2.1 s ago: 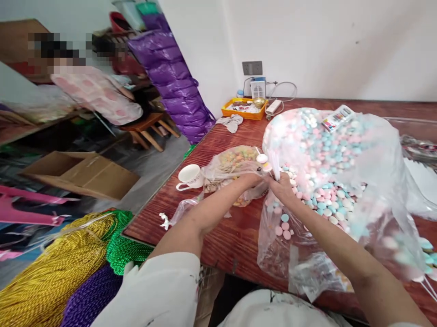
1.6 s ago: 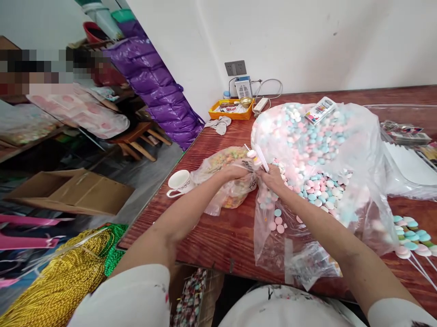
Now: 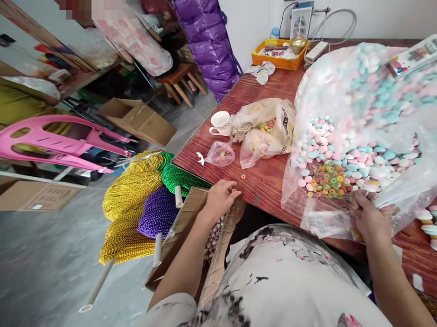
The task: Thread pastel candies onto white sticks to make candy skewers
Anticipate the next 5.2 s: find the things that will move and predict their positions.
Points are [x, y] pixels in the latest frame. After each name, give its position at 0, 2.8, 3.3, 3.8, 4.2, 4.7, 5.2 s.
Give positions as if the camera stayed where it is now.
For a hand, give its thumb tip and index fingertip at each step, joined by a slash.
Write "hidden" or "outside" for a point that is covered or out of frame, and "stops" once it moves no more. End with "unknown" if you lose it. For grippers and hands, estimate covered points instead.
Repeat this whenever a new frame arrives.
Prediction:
bundle of white sticks: [395, 193] hidden hidden [394, 233] [418, 254] [390, 224] [373, 226]
candy skewer with white and pink candies: [372, 185] hidden hidden [374, 207] [378, 226] [366, 203] [353, 202]
left hand: [240, 190]/[239, 186] [254, 181]/[257, 183] [313, 178]/[315, 173] [243, 160]/[243, 159] [254, 153]/[253, 152] [331, 176]/[338, 176] [328, 167]/[332, 164]

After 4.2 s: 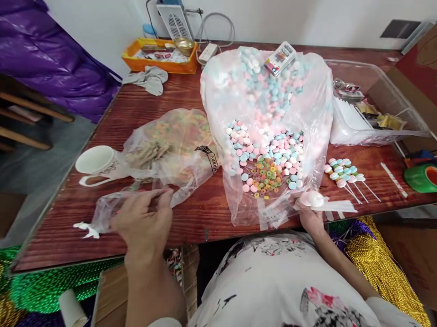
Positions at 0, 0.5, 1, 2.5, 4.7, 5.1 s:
bundle of white sticks: [337, 206] [317, 195] [310, 200] [294, 208] hidden [303, 218]
candy skewer with white and pink candies: [312, 199] [300, 191] [294, 188] [282, 196] hidden [292, 200]
left hand: [173, 193]/[172, 191] [268, 174]/[273, 171] [260, 170]/[264, 165] [265, 184]/[265, 179] [255, 195]/[256, 194] [258, 202]/[259, 197]
right hand: [296, 199]/[296, 199] [293, 198]/[289, 204] [290, 200]/[288, 209] [288, 208]/[286, 218] unknown

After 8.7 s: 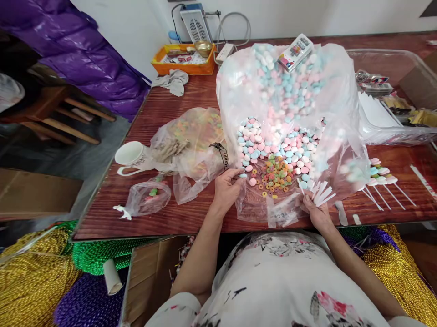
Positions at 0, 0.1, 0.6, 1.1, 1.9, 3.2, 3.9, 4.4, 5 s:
bundle of white sticks: [322, 194] [328, 193] [317, 197] [312, 194] [303, 213] [302, 199] [304, 195] [317, 196] [301, 210]
candy skewer stick with blue and pink candies: [301, 186] [301, 186] [292, 186] [290, 186] [277, 193] [277, 194] [281, 194] [286, 188] [284, 200]
round blue and pink candy: [243, 176] [247, 176] [255, 181] [249, 170] [260, 179] [265, 180] [274, 180] [297, 196] [288, 202]
left hand: [246, 179]/[246, 171] [248, 178]/[249, 171] [255, 183]/[258, 179] [249, 169]/[252, 172] [263, 186]/[261, 176] [262, 190]/[270, 184] [271, 190]/[277, 178] [287, 212]/[303, 199] [266, 188]/[266, 186]
right hand: [304, 197]/[293, 194] [305, 196]/[296, 192] [301, 200]/[297, 201] [301, 200]/[295, 200] [297, 214]/[286, 208] [286, 206]/[276, 201] [287, 203]/[278, 196] [297, 201]/[294, 209] [294, 213]/[289, 215]

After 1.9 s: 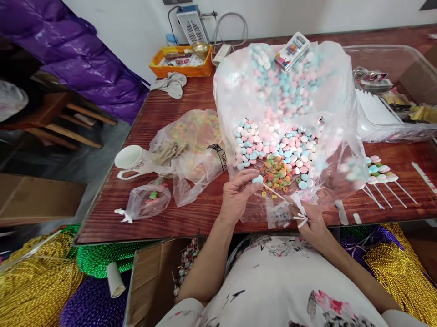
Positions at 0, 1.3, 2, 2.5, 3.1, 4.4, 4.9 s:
bundle of white sticks: [301, 213] [300, 199] [302, 195] [316, 196] [300, 210] [301, 211] [317, 208]
candy skewer stick with blue and pink candies: [275, 193] [275, 195] [279, 194] [284, 188] [283, 200] [284, 207] [297, 201]
round blue and pink candy: [257, 180] [262, 180] [271, 181] [295, 196] [286, 202] [286, 209] [299, 203]
left hand: [260, 187]/[258, 176] [260, 190]/[267, 185] [268, 191]/[274, 178] [285, 212]/[301, 199] [264, 189]/[265, 187] [279, 204]/[281, 200] [256, 176]/[257, 177]
right hand: [295, 214]/[284, 208] [284, 206]/[274, 201] [285, 203]/[276, 196] [295, 201]/[292, 209] [292, 213]/[288, 215] [291, 214]/[286, 215] unknown

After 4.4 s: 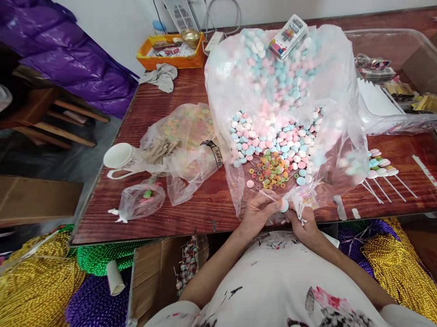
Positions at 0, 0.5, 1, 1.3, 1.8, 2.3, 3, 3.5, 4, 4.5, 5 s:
bundle of white sticks: [299, 208] [316, 204] [331, 201] [322, 209] [296, 212] [296, 213] [292, 205] [306, 205] [298, 209] [290, 213] [289, 203]
candy skewer stick with blue and pink candies: [282, 204] [295, 197] [307, 191] [300, 195] [278, 198] [277, 199] [272, 198] [279, 200] [277, 198] [275, 197] [276, 187]
round blue and pink candy: [284, 206] [297, 200] [309, 193] [303, 198] [282, 200] [282, 201] [275, 201] [282, 202] [281, 200] [280, 199] [281, 189]
round blue and pink candy: hidden hidden hidden [255, 176] [256, 182] [258, 183] [253, 181] [274, 197] [272, 196] [270, 194] [271, 183]
orange cereal ring: hidden hidden [306, 190] [299, 194] [276, 197] [275, 198] [271, 198] [278, 199] [277, 198] [275, 198] [277, 188]
yellow cereal ring: hidden hidden hidden hidden hidden hidden hidden hidden hidden [255, 189] [250, 180]
left hand: [276, 202]/[278, 197] [252, 173]/[254, 174] [247, 165]/[248, 166] [259, 178]/[257, 170] [260, 189]/[254, 179] [257, 190]/[259, 182] [258, 188]/[257, 178] [274, 202]/[279, 195] [257, 180]/[257, 180] [261, 193]/[257, 188] [254, 182]/[253, 178]

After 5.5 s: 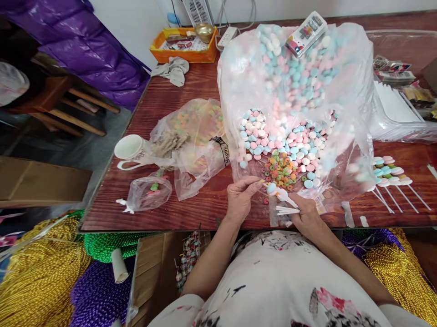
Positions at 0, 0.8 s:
bundle of white sticks: [287, 208] [310, 211]
candy skewer stick with blue and pink candies: [277, 192] [293, 196]
round blue and pink candy: [282, 194] [298, 199]
round blue and pink candy: [272, 189] [288, 193]
orange cereal ring: [277, 193] [294, 197]
yellow cereal ring: [264, 183] [285, 190]
left hand: [262, 184]/[259, 181] [266, 191]/[268, 189]
right hand: [296, 211]/[285, 206] [307, 212]/[299, 209]

